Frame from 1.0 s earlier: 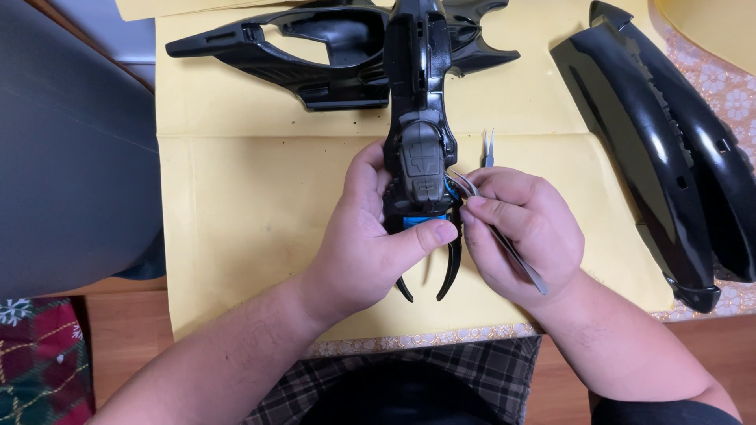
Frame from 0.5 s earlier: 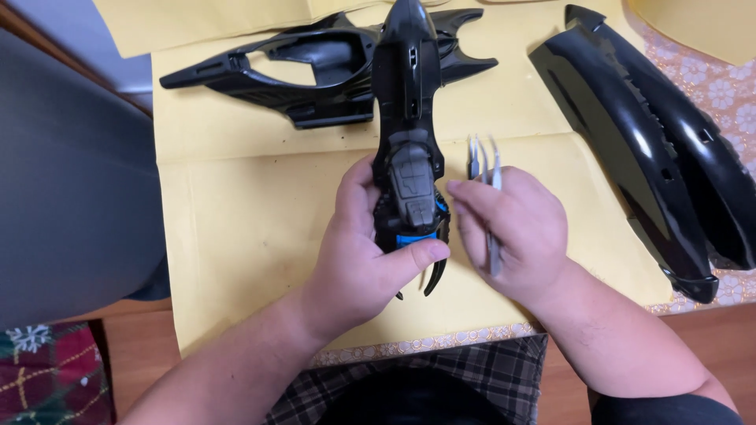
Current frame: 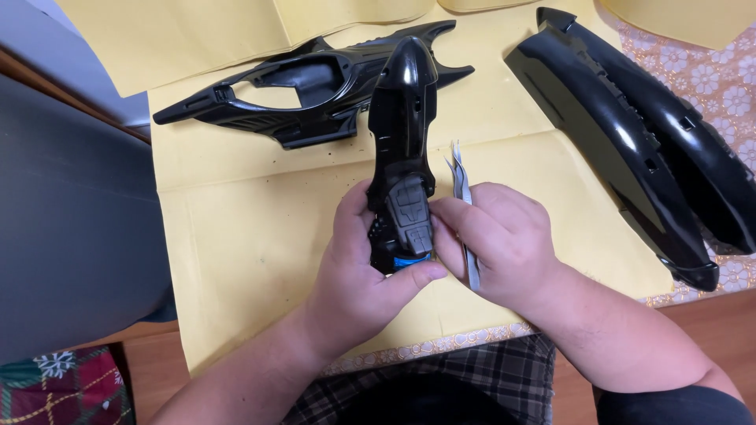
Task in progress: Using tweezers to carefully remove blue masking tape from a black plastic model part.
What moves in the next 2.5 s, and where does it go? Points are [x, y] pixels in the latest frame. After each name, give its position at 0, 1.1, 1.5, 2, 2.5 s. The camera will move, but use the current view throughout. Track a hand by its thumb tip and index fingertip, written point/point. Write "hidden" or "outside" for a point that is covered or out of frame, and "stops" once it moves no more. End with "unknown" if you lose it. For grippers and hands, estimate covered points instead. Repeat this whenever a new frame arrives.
black plastic model part with blue tape: [403, 159] [410, 165] [413, 166] [403, 165] [418, 170]
curved metal tweezers: [468, 227] [475, 234] [472, 227] [486, 223] [477, 237]
left hand: [440, 268]/[383, 186] [441, 280]/[389, 189] [443, 281]/[393, 190] [434, 278]/[389, 187] [446, 285]/[400, 194]
right hand: [437, 214]/[439, 209] [444, 218]/[442, 221] [446, 217]/[445, 217] [464, 213]/[459, 218] [451, 224]/[447, 226]

